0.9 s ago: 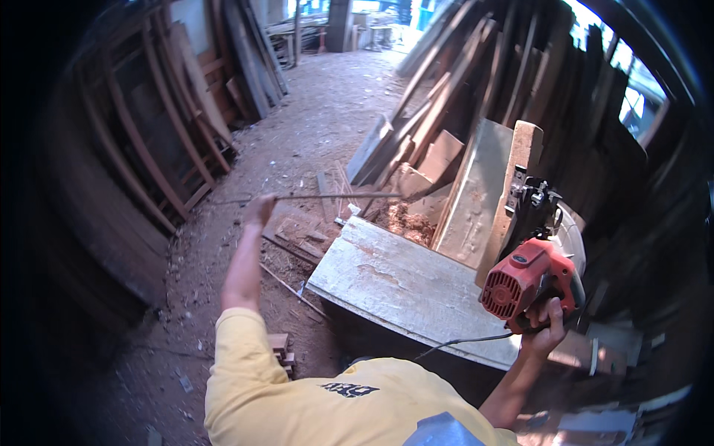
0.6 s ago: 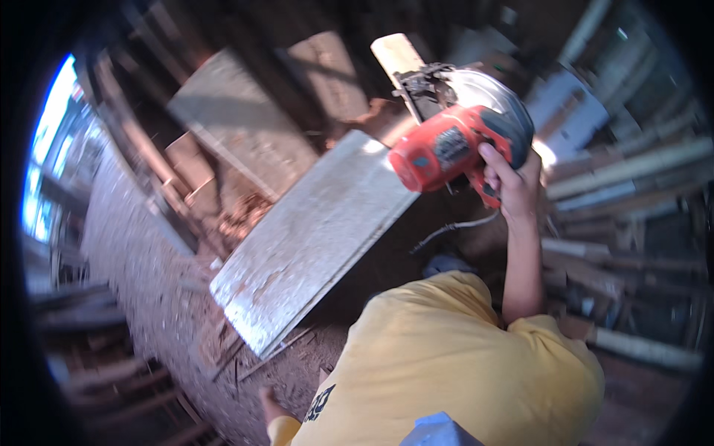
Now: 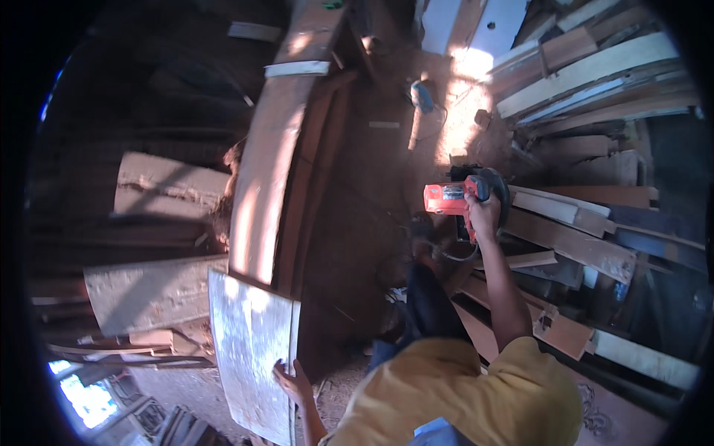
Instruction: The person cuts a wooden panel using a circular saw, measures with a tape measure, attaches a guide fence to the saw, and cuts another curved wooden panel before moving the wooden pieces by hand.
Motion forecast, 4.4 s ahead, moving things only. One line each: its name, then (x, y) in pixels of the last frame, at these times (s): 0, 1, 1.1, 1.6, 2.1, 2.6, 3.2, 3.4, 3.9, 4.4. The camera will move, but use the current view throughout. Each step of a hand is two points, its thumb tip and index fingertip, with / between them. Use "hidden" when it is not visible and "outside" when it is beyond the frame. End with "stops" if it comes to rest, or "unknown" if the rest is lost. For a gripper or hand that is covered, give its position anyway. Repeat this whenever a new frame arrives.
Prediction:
red circular saw: (469, 198) (403, 174) (403, 174) (403, 174) (403, 174) (403, 174) (403, 174) (403, 174) (403, 174) (451, 138)
white painted wooden panel: (254, 351) (254, 351) (254, 351) (269, 360) (263, 367) (259, 380) (244, 371) (244, 364) (250, 353) (250, 353)
left hand: (298, 361)/(283, 360) (302, 350)/(279, 352) (305, 366)/(284, 372) (308, 419)/(316, 411) (304, 418)/(311, 404) (297, 421)/(308, 405) (300, 423)/(301, 405) (297, 414)/(304, 403) (260, 377)/(254, 387) (298, 86)/(284, 72)
right hand: (468, 194)/(471, 189) (430, 188)/(430, 185) (390, 203)/(392, 198) (276, 270)/(292, 249) (267, 268)/(295, 256) (262, 269)/(289, 254) (265, 286)/(281, 267) (273, 283)/(271, 255) (415, 226)/(422, 218) (448, 181)/(449, 185)

